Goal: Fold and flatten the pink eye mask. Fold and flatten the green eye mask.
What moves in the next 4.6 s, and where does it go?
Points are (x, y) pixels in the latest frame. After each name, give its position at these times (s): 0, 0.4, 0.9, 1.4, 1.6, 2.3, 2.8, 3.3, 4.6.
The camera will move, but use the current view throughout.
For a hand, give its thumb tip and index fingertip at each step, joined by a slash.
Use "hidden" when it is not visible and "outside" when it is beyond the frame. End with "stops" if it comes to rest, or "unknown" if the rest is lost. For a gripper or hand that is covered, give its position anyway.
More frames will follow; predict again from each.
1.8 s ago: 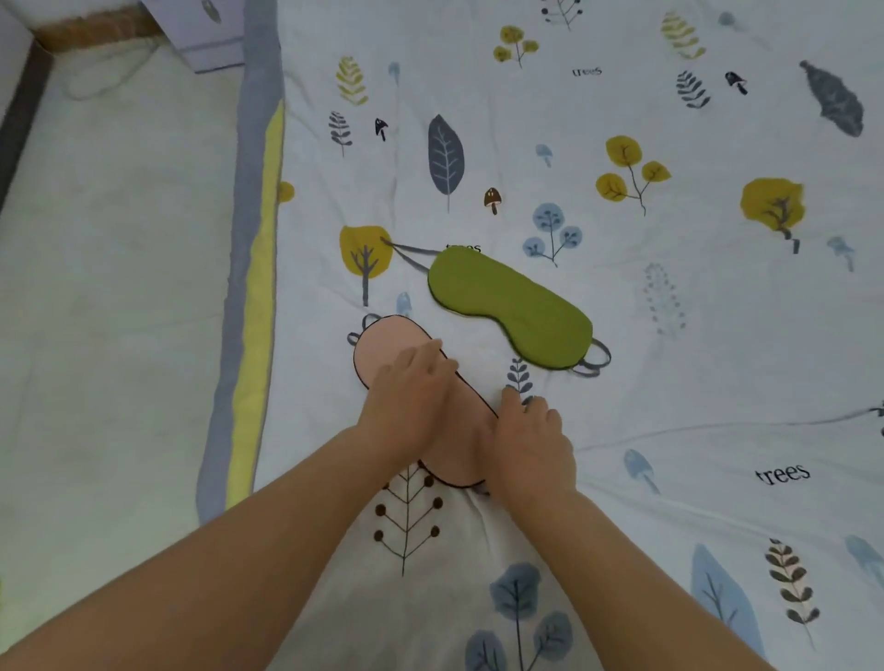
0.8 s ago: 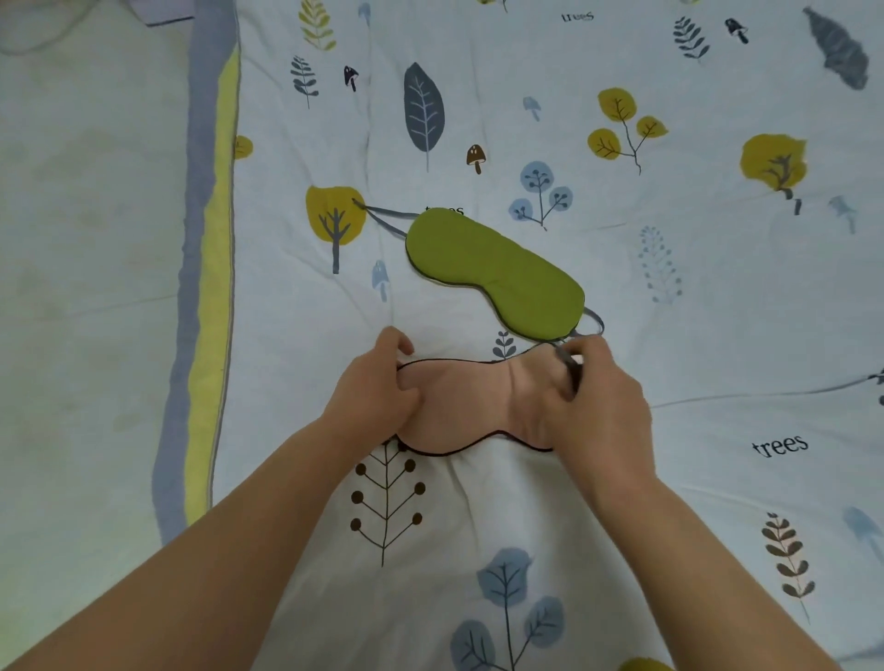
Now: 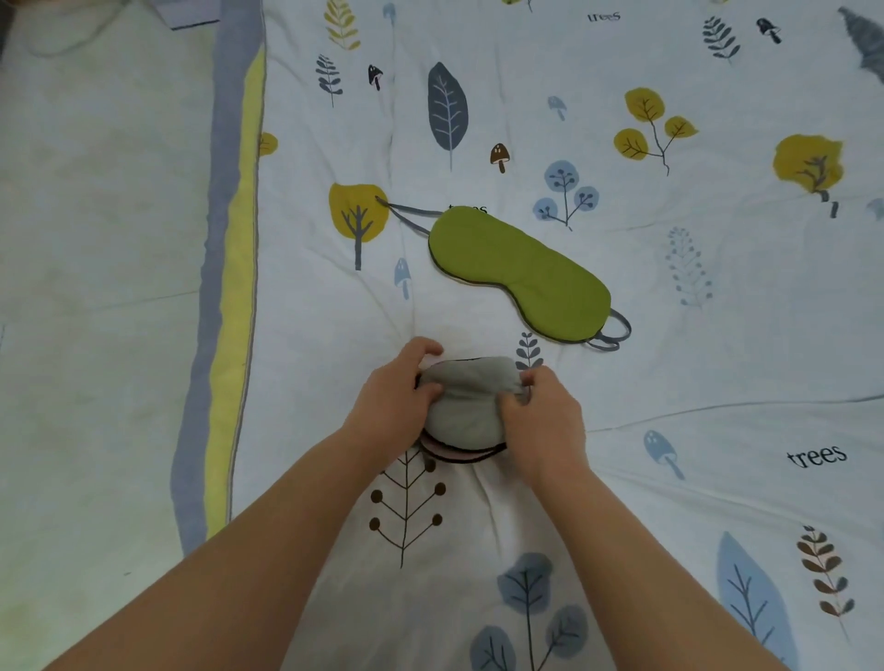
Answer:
pink eye mask with grey back: (470, 405) (470, 416) (474, 416) (424, 376) (376, 353) (361, 353) stops
green eye mask with beige back: (521, 271) (521, 271) (521, 271) (521, 271) (521, 271) (519, 267) (525, 279) (583, 326) (556, 384)
left hand: (432, 380)/(442, 353) (464, 413)/(461, 357) (453, 396)/(439, 349) (384, 356)/(377, 335) (338, 340)/(330, 323) (416, 282)/(417, 268) (464, 244)/(483, 202) (530, 278)/(509, 275) (506, 349)/(493, 324)
right hand: (511, 388)/(518, 375) (474, 413)/(488, 357) (498, 392)/(515, 344) (444, 358)/(460, 353) (403, 338)/(416, 334) (566, 315)/(556, 330) (586, 308)/(604, 301) (673, 330)/(683, 319) (590, 368)/(618, 347)

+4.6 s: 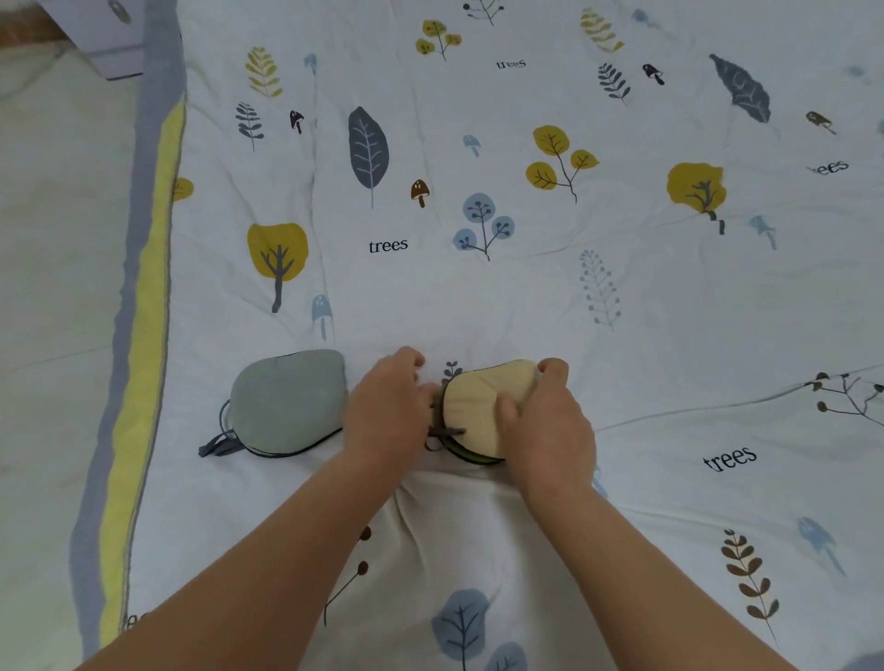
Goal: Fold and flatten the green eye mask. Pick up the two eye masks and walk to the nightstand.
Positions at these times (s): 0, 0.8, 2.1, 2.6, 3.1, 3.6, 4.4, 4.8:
pink eye mask with grey back: (286, 403) (286, 403) (297, 451) (285, 472) (46, 615) hidden hidden hidden
green eye mask with beige back: (486, 410) (486, 421) (302, 400) (292, 416) (106, 460) hidden hidden hidden
left hand: (429, 379)/(417, 355) (469, 399)/(453, 356) (244, 368)/(256, 366) (261, 386)/(269, 367) outside/(65, 305) unknown
right hand: (512, 391)/(539, 368) (492, 394)/(502, 343) (287, 375)/(331, 338) (272, 384)/(313, 363) (54, 361)/(132, 302) unknown

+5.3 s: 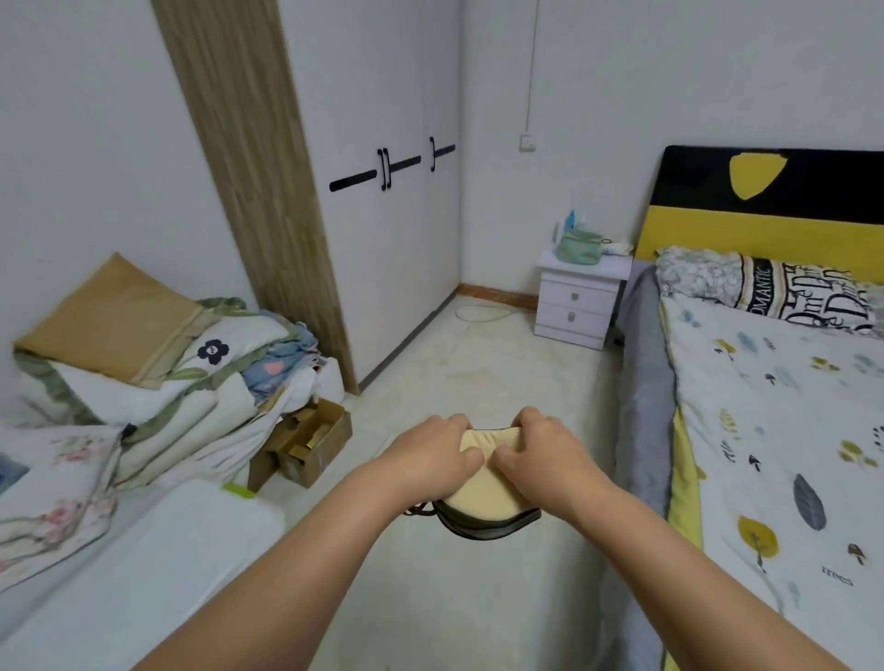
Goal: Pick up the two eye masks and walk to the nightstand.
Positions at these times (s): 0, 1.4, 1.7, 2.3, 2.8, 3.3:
pink eye mask with grey back: (483, 533) (513, 265) (538, 251) (567, 228) (569, 212) (586, 205)
green eye mask with beige back: (488, 480) (519, 243) (543, 231) (571, 211) (572, 199) (589, 194)
left hand: (473, 445)/(470, 428) (518, 233)/(520, 237) (543, 222)/(543, 226) (570, 204)/(570, 208) (572, 195)/(572, 198) (588, 189)/(585, 194)
right hand: (499, 440)/(509, 428) (529, 232)/(537, 235) (553, 221)/(559, 224) (578, 203)/(583, 206) (578, 192)/(584, 195) (594, 187)/(598, 191)

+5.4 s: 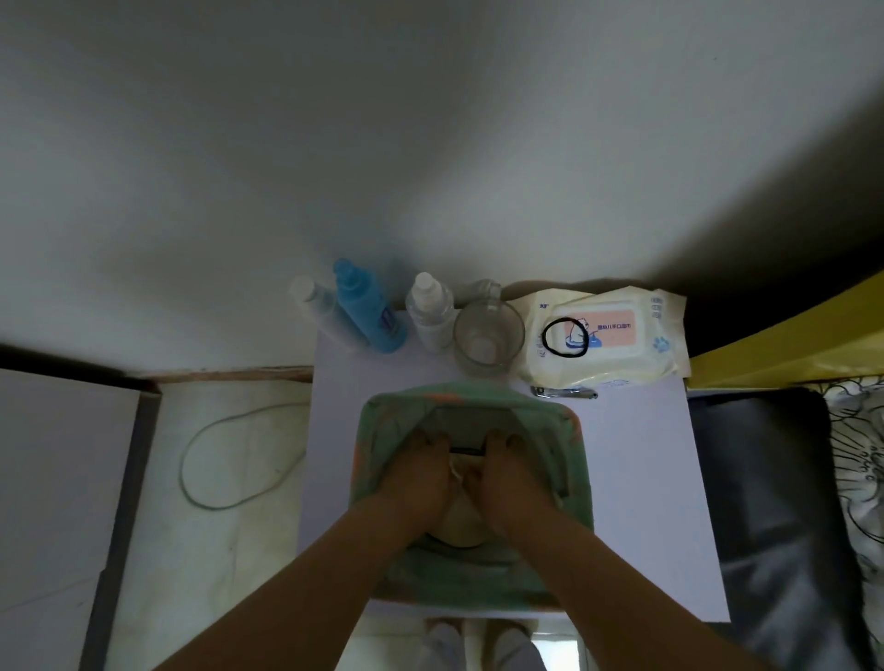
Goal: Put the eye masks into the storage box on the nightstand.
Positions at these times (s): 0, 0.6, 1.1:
green eye mask with beige back: (464, 504) (466, 512) (448, 598)
left hand: (447, 463)/(441, 439) (457, 463)/(453, 450) (428, 508)/(414, 520)
right hand: (464, 460)/(485, 435) (484, 470)/(486, 447) (526, 530)/(514, 539)

